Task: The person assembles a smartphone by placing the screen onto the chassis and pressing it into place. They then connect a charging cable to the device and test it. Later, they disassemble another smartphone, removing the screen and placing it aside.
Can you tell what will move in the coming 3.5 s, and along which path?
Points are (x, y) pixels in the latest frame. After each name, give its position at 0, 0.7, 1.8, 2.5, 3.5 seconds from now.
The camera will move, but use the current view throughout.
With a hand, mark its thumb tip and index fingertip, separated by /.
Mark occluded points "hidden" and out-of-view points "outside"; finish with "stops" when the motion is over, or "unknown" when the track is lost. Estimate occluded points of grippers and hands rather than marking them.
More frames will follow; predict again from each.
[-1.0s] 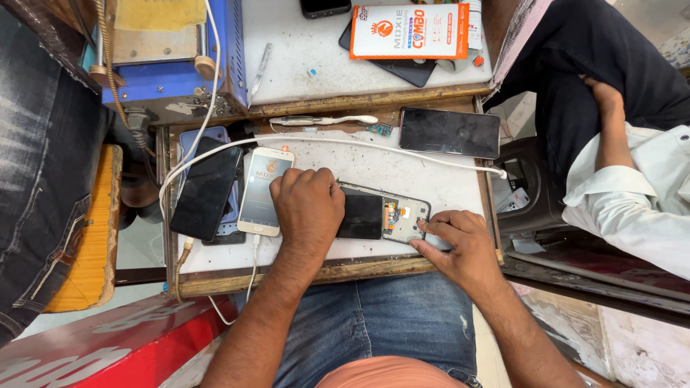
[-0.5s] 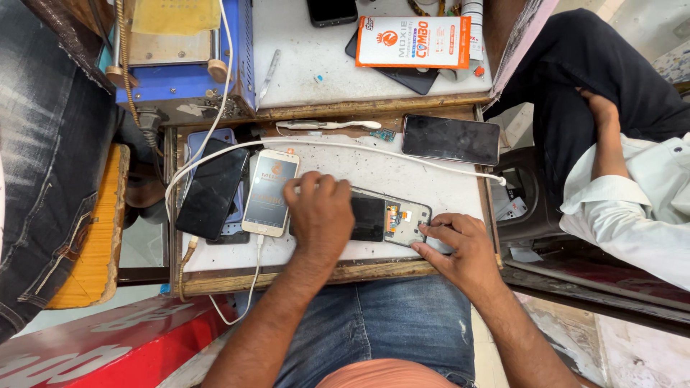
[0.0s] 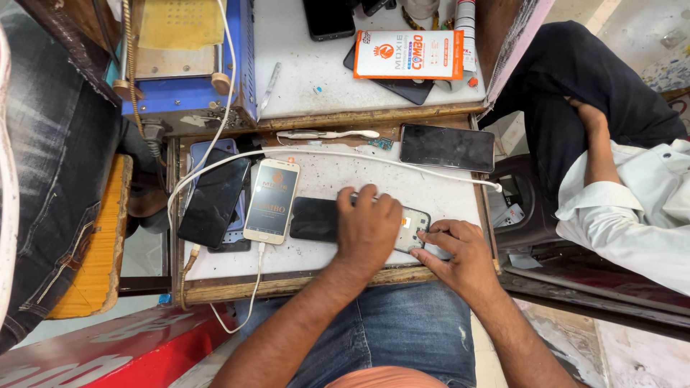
black smartphone screen panel: (327, 220) (353, 224) (352, 222) (340, 220) (337, 222)
open smartphone chassis: (409, 226) (397, 226) (397, 223) (397, 223) (361, 198)
left hand: (395, 213)/(394, 210) (338, 195)/(341, 194) (335, 194)/(336, 191) (387, 280)/(382, 270) (205, 122)/(188, 121)
right hand: (415, 257)/(422, 236) (413, 258)/(421, 237) (415, 254)/(421, 233) (441, 245)/(438, 252) (367, 253)/(360, 200)

